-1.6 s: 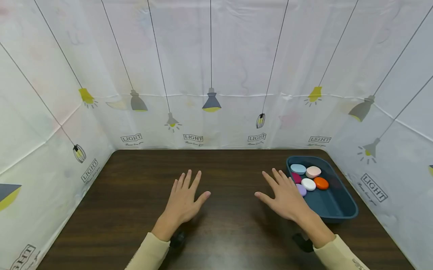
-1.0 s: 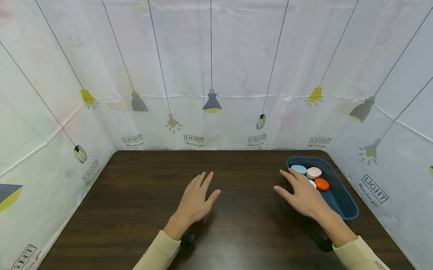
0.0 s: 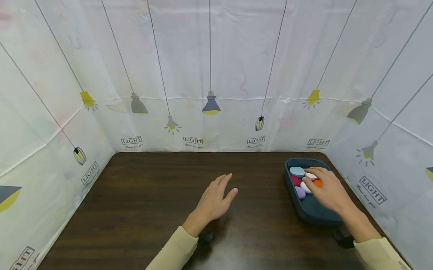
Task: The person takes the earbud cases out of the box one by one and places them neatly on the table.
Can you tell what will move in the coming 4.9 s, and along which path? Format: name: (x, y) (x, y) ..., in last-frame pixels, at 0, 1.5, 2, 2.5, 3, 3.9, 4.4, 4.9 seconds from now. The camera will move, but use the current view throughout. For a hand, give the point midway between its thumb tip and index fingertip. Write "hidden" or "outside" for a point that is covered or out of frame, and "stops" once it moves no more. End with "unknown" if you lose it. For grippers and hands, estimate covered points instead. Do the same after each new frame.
left hand: (240, 181) (262, 181) (268, 182) (274, 182) (285, 181) (305, 188) (305, 189) (300, 188)
right hand: (307, 174) (334, 177) (338, 182) (340, 183) (341, 183) (341, 184) (342, 183) (338, 184)

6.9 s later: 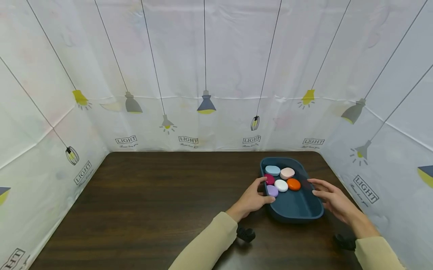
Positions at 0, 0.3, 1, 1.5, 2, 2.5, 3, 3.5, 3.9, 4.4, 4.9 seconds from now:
dark teal plastic box: (292, 190) (288, 190) (280, 189) (272, 189) (264, 190) (256, 191) (250, 191) (243, 191) (237, 191) (230, 191) (225, 190)
pale pink earbud case: (287, 173) (284, 173) (277, 173) (271, 174) (264, 173) (257, 174) (252, 174) (246, 174) (241, 174) (235, 174) (231, 174)
light blue earbud case: (273, 170) (270, 170) (263, 170) (257, 170) (250, 171) (243, 171) (238, 172) (232, 172) (226, 172) (221, 172) (217, 172)
left hand: (275, 187) (272, 187) (264, 186) (256, 185) (249, 186) (241, 186) (234, 187) (227, 187) (221, 186) (215, 186) (210, 186)
right hand: (312, 183) (310, 183) (301, 183) (294, 184) (287, 184) (279, 184) (272, 185) (266, 185) (260, 185) (254, 185) (249, 185)

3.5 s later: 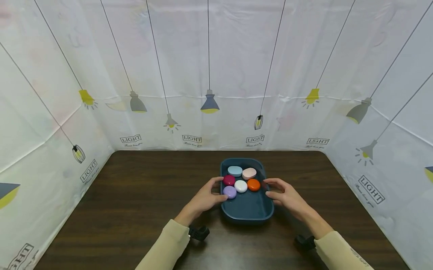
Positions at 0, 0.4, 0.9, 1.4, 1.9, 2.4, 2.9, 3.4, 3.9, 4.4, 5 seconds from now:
dark teal plastic box: (246, 191) (240, 190) (233, 190) (228, 189) (221, 189) (214, 190) (210, 190) (205, 190) (201, 190) stops
pale pink earbud case: (249, 173) (244, 173) (238, 173) (234, 173) (228, 173) (223, 173) (219, 173) (215, 173) (211, 174) stops
light blue earbud case: (235, 171) (230, 171) (224, 171) (220, 171) (215, 171) (210, 171) (205, 171) (202, 171) (197, 171) stops
left hand: (231, 186) (224, 186) (218, 185) (213, 185) (207, 185) (201, 185) (196, 186) (192, 186) (187, 186) stops
right hand: (269, 185) (263, 185) (257, 185) (253, 185) (246, 184) (240, 185) (234, 185) (230, 185) (226, 185) (225, 186) (227, 182)

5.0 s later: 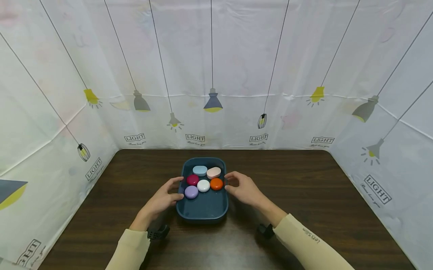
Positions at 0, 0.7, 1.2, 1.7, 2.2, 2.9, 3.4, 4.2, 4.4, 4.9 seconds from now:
pale pink earbud case: (214, 173) (214, 173) (214, 173) (214, 173) hidden hidden (206, 181) (208, 177) (209, 176) (215, 175)
right hand: (230, 181) (220, 176) (213, 171) (209, 174) (208, 175) (209, 179) (209, 180) (210, 177) (212, 176) (218, 175)

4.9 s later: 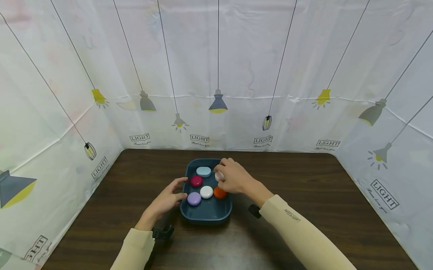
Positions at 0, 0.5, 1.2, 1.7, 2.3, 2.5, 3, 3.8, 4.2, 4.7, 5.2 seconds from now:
pale pink earbud case: (219, 175) (231, 172) (238, 173) (238, 177) (243, 177) stops
right hand: (222, 176) (234, 172) (242, 173) (242, 175) (242, 171) (240, 169) (235, 165) (221, 165) (214, 168) (209, 172) (205, 176)

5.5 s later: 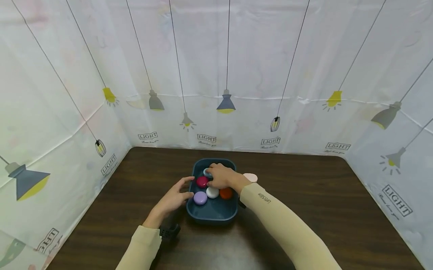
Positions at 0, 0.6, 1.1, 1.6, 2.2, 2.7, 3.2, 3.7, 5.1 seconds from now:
light blue earbud case: (208, 173) (210, 178) (211, 180) (211, 180) (212, 177) (215, 177) (222, 179) (232, 176) (260, 172)
right hand: (212, 177) (214, 180) (215, 181) (215, 181) (216, 177) (219, 176) (225, 179) (235, 176) (263, 171)

